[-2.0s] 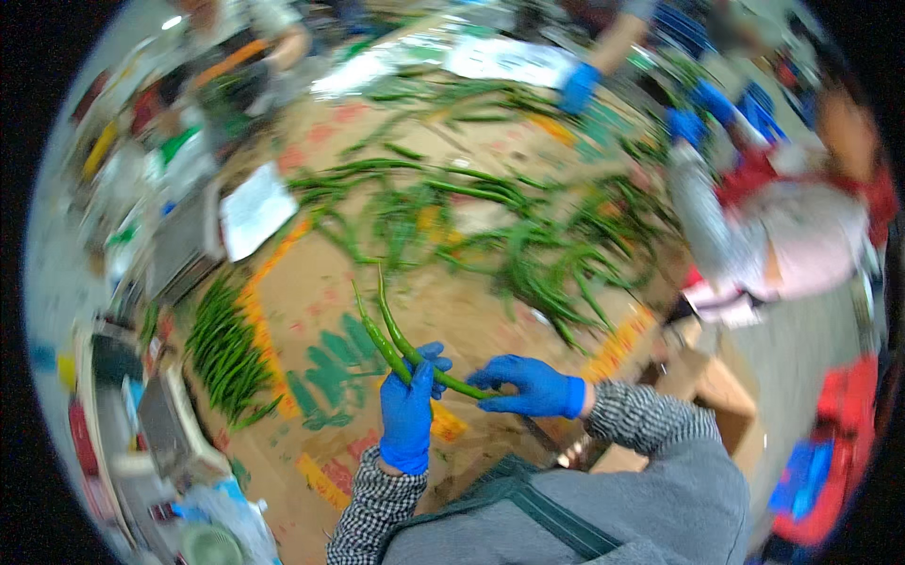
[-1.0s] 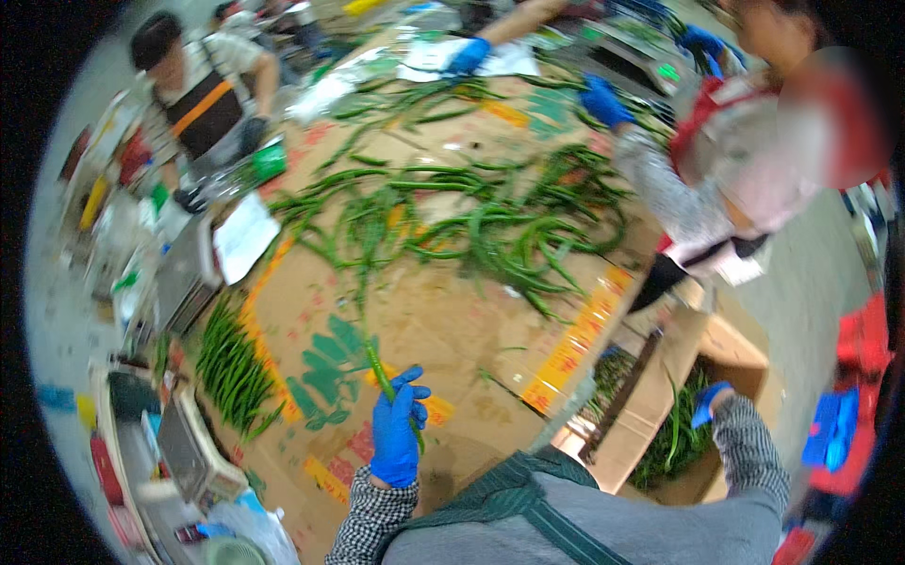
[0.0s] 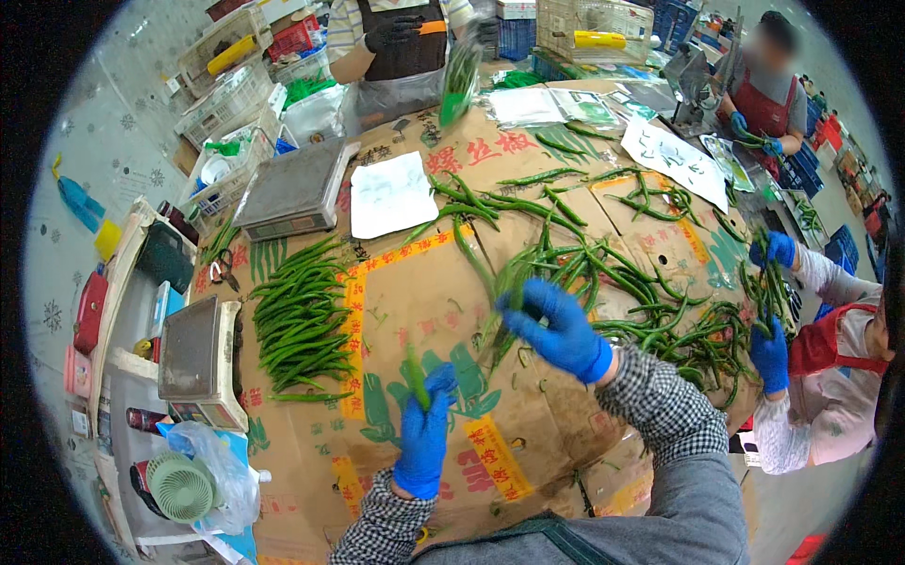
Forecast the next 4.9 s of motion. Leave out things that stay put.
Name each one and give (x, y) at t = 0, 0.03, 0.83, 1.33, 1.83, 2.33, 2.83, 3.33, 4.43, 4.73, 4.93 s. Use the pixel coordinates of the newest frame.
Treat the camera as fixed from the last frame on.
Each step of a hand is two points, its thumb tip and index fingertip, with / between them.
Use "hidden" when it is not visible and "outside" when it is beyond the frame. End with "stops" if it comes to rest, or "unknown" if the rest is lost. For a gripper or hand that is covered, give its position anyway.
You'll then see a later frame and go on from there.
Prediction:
bunch of straight green peppers: (417, 386) (433, 380) (386, 401) (408, 396) (410, 410) (405, 418) (413, 419) (455, 438) (462, 452) (473, 454) (473, 461)
left hand: (441, 395)/(444, 377) (450, 395)/(454, 375) (375, 381)/(394, 363) (411, 391)/(433, 379) (415, 406)/(428, 393) (432, 424)/(435, 423) (442, 423)/(435, 405) (465, 448)/(470, 430) (467, 468)/(464, 445) (478, 481)/(485, 463) (471, 489)/(487, 475)
right hand: (511, 322)/(502, 304) (503, 337)/(494, 321) (490, 322)/(491, 313) (488, 366)/(469, 353) (448, 420)/(432, 395) (488, 283)/(496, 272) (490, 404)/(481, 389) (526, 394)/(506, 391) (471, 421)/(460, 420) (473, 444)/(455, 435) (473, 445)/(456, 441)

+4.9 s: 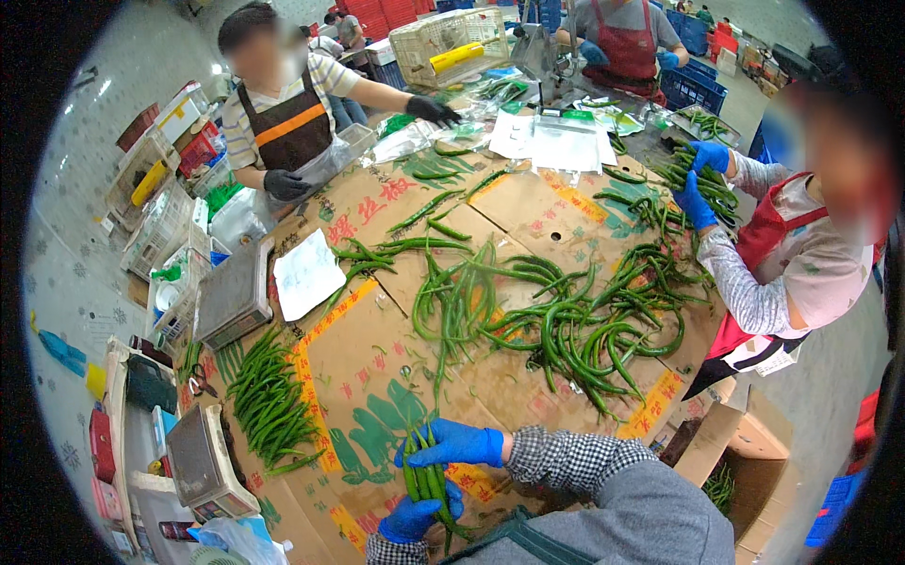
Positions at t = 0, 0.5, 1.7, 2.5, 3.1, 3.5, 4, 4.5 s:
bunch of straight green peppers: (426, 476) (432, 476) (400, 483) (398, 486) (392, 488) (400, 461) (414, 463) (392, 455)
long thin green pepper: hidden hidden hidden hidden (486, 299) (484, 340) hidden hidden
left hand: (436, 501)/(454, 486) (450, 502)/(470, 488) (405, 476)/(415, 474) (404, 481)/(415, 476) (400, 483)/(410, 479) (403, 453)/(418, 448) (426, 453)/(430, 448) (398, 442)/(404, 434)
right hand: (410, 460)/(402, 462) (415, 465)/(403, 460) (539, 399)/(541, 380) (485, 286)/(488, 279) (492, 281)/(484, 270) (495, 340)/(477, 330) (473, 365)/(464, 353) (463, 322)/(457, 298)

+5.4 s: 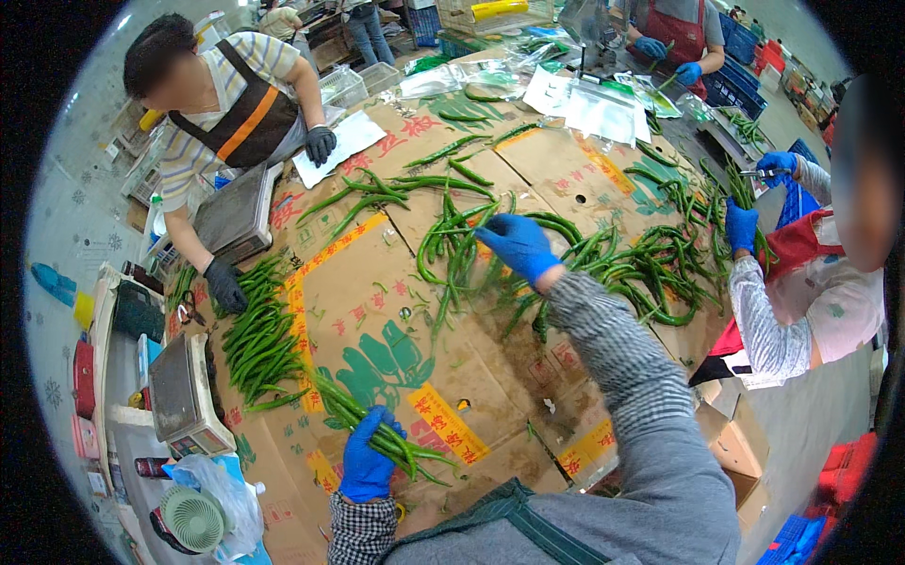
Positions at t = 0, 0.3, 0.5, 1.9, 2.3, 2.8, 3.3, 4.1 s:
bunch of straight green peppers: (372, 431) (360, 439) (367, 432) (340, 496) (275, 527) (283, 510) (294, 501) (335, 517)
scissors with yellow and orange handles: (399, 510) (399, 510) hidden hidden (381, 482) (407, 500) (431, 501) (417, 525)
left hand: (374, 416)/(378, 410) (363, 425)/(369, 419) (368, 419)/(375, 408) (361, 505)/(358, 486) (255, 516)/(260, 509) (270, 499)/(275, 491) (323, 519)/(316, 502) (354, 546)/(347, 524)
right hand: (481, 237)/(490, 238) (474, 226)/(482, 237) (490, 216)/(486, 222) (342, 495)/(337, 476) (396, 511)/(376, 503) (414, 500)/(417, 486) (418, 518)/(404, 485) (406, 555)/(402, 518)

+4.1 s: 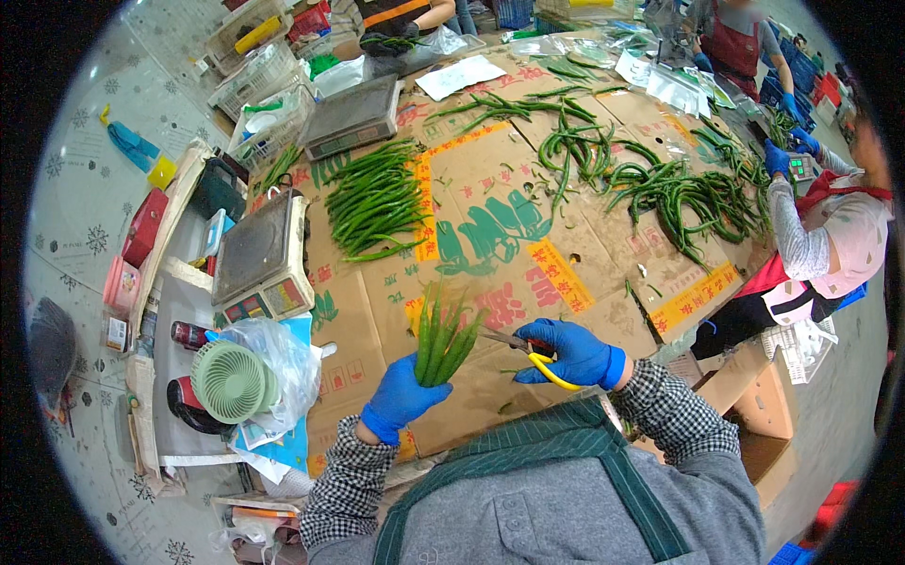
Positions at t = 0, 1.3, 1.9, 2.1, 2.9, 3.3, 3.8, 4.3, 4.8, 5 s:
bunch of straight green peppers: (437, 350) (423, 341) (427, 344) (429, 349) (433, 349) (423, 320) (371, 202) (374, 191) stops
scissors with yellow and orange handles: (532, 353) (511, 357) (511, 355) (510, 351) (531, 351) (529, 333) (534, 331) (492, 327) (500, 366) (449, 344)
left hand: (450, 387)/(446, 364) (421, 355)/(411, 341) (426, 358)/(416, 345) (427, 359)/(419, 347) (427, 361)/(420, 344) (434, 341)/(427, 331) (345, 192)/(356, 195) (346, 182)/(342, 193) (356, 270)/(366, 266) (350, 289)/(357, 287)
right hand: (521, 380)/(519, 341) (497, 371)/(503, 356) (496, 363)/(502, 347) (498, 357)/(504, 339) (511, 362)/(517, 344) (514, 343)/(521, 334) (520, 337)/(523, 330) (481, 334)/(488, 326) (491, 367)/(487, 353) (455, 355)/(448, 339)

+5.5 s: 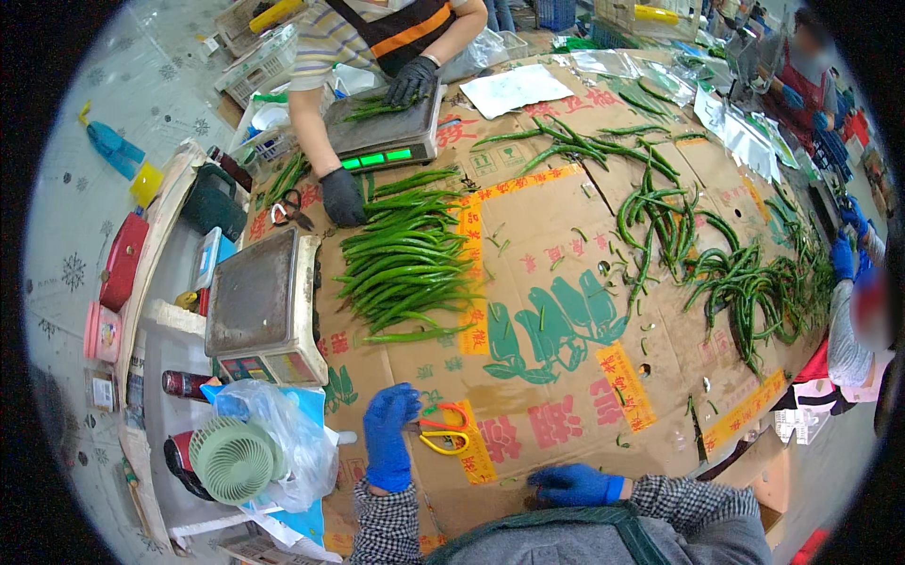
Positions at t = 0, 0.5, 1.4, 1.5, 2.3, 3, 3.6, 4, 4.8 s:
open cardboard box of peppers: (761, 497) (761, 497) (761, 497) (761, 497) (761, 497) (736, 547) (717, 526) (725, 532) (729, 524)
slender green pepper: hidden hidden (455, 379) (475, 410) outside hidden hidden hidden hidden
left hand: (401, 398)/(408, 390) (410, 257)/(404, 249) (409, 362)/(402, 321) (439, 392)/(436, 353) (635, 547)/(641, 535) (650, 515)/(649, 505) (660, 510)/(652, 503) (678, 503)/(670, 500) (706, 519)/(709, 500)
right hand: (544, 492)/(534, 479) (602, 457)/(600, 445) (588, 459)/(594, 434) (589, 464)/(598, 436) outside (684, 541)/(691, 530) outside outside (658, 555)/(650, 553)

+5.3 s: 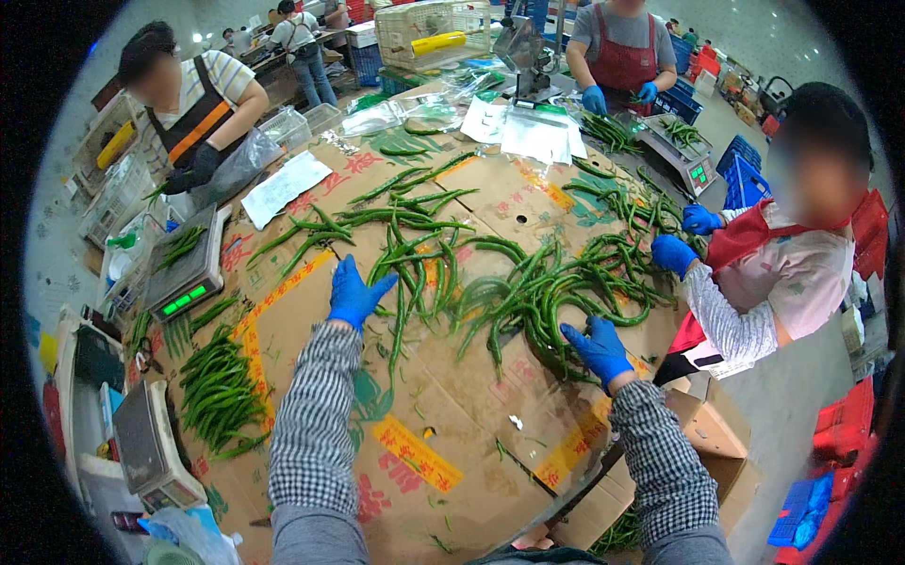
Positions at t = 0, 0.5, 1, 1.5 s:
handful of curly green peppers: (460, 290) (470, 283) (417, 272) (581, 327)
left hand: (395, 280)/(355, 260) (469, 263)/(462, 254) (412, 276)/(402, 250) (596, 391)/(572, 298)
right hand: (566, 331)/(588, 318) (485, 269)/(499, 266) (431, 286)/(453, 257) (604, 404)/(637, 329)

